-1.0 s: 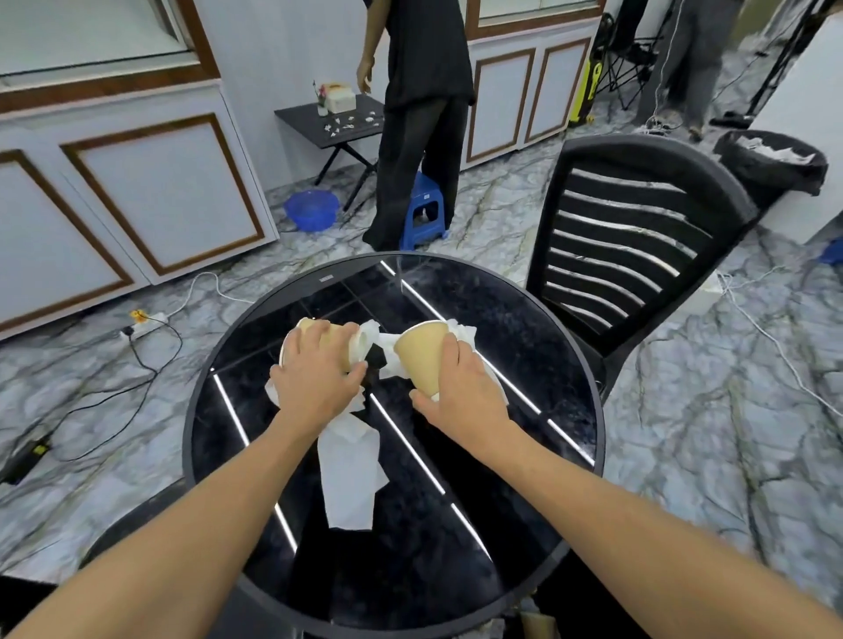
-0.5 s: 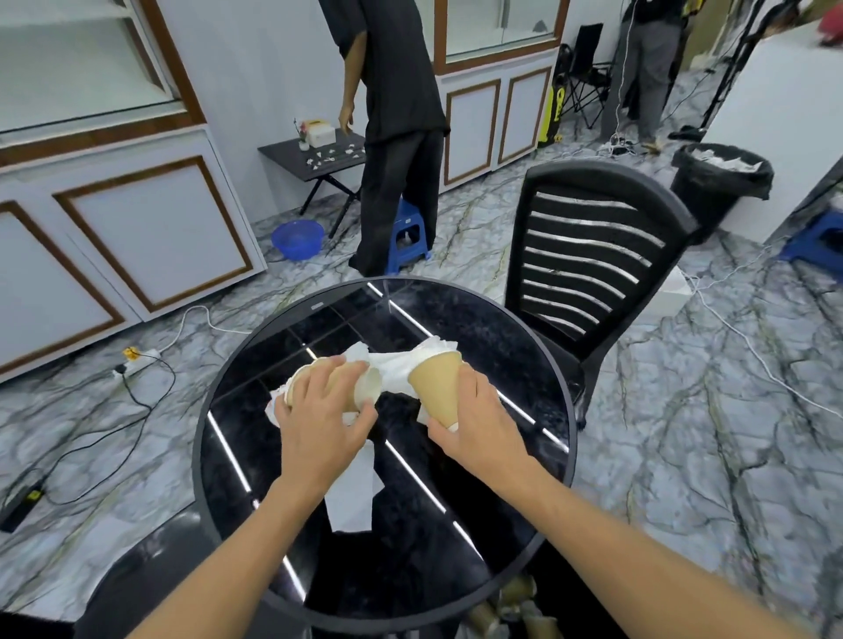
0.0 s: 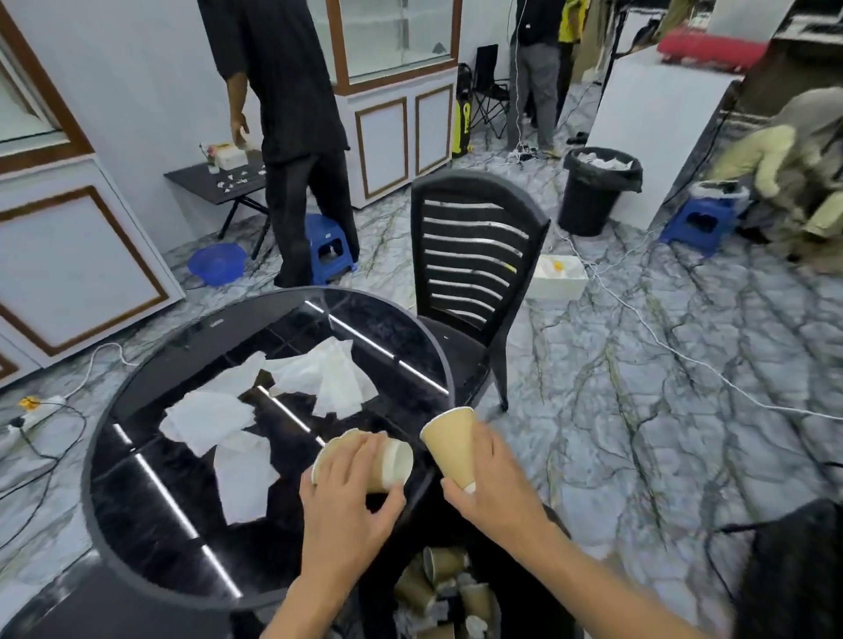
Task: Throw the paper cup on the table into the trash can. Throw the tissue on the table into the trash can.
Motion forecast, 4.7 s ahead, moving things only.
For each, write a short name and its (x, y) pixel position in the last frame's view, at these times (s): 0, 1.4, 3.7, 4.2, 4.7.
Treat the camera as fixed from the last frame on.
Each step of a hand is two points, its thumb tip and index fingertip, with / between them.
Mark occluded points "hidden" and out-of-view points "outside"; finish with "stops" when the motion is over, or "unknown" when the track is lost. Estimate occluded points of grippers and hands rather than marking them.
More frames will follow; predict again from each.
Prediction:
brown paper cup: (452, 445) (476, 581) hidden hidden hidden
bunch of white tissues: (227, 445) (227, 445) hidden hidden (408, 459)
crumpled white tissues: (325, 375) (325, 375) (362, 427) (428, 460) (504, 491)
left hand: (399, 489)/(385, 441) (477, 608)/(458, 561) unknown
right hand: (441, 478)/(473, 419) (491, 584)/(511, 535) (368, 426)/(371, 415) (436, 460)/(436, 443) (508, 507)/(508, 490)

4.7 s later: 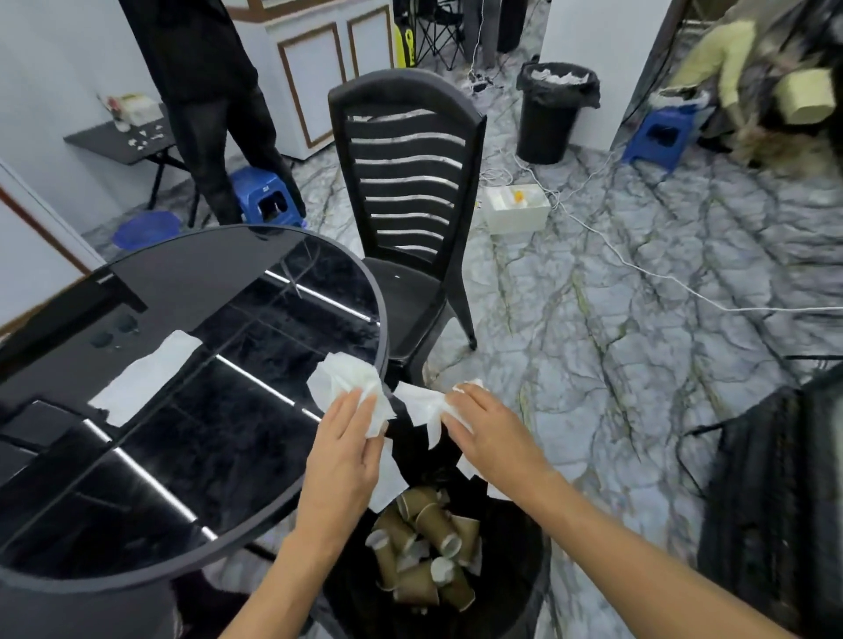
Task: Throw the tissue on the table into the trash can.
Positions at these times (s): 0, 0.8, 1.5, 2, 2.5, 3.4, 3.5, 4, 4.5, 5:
bunch of white tissues: (356, 402) (418, 530) (398, 558) stops
crumpled white tissues: (439, 411) (463, 496) (462, 550) stops
single white tissue: (145, 377) (145, 377) (145, 377) (145, 377) (145, 377) (120, 382) (121, 384) (208, 357) (397, 400) (446, 492)
left hand: (375, 436)/(371, 401) (414, 501)/(412, 479) (396, 511)/(378, 478) (340, 510)/(329, 453) (193, 461)/(183, 421) (195, 449)/(179, 414) (196, 449)/(179, 414) (201, 452)/(186, 418) (294, 425)/(281, 380) (356, 444)/(326, 393)
right hand: (450, 429)/(450, 412) (456, 488)/(464, 466) (441, 503)/(455, 458) (404, 435)/(418, 383) (266, 411)/(285, 356) (111, 391)/(163, 334) (114, 391)/(163, 338) (228, 348)/(230, 332) (412, 400)/(412, 374) (461, 483)/(460, 470)

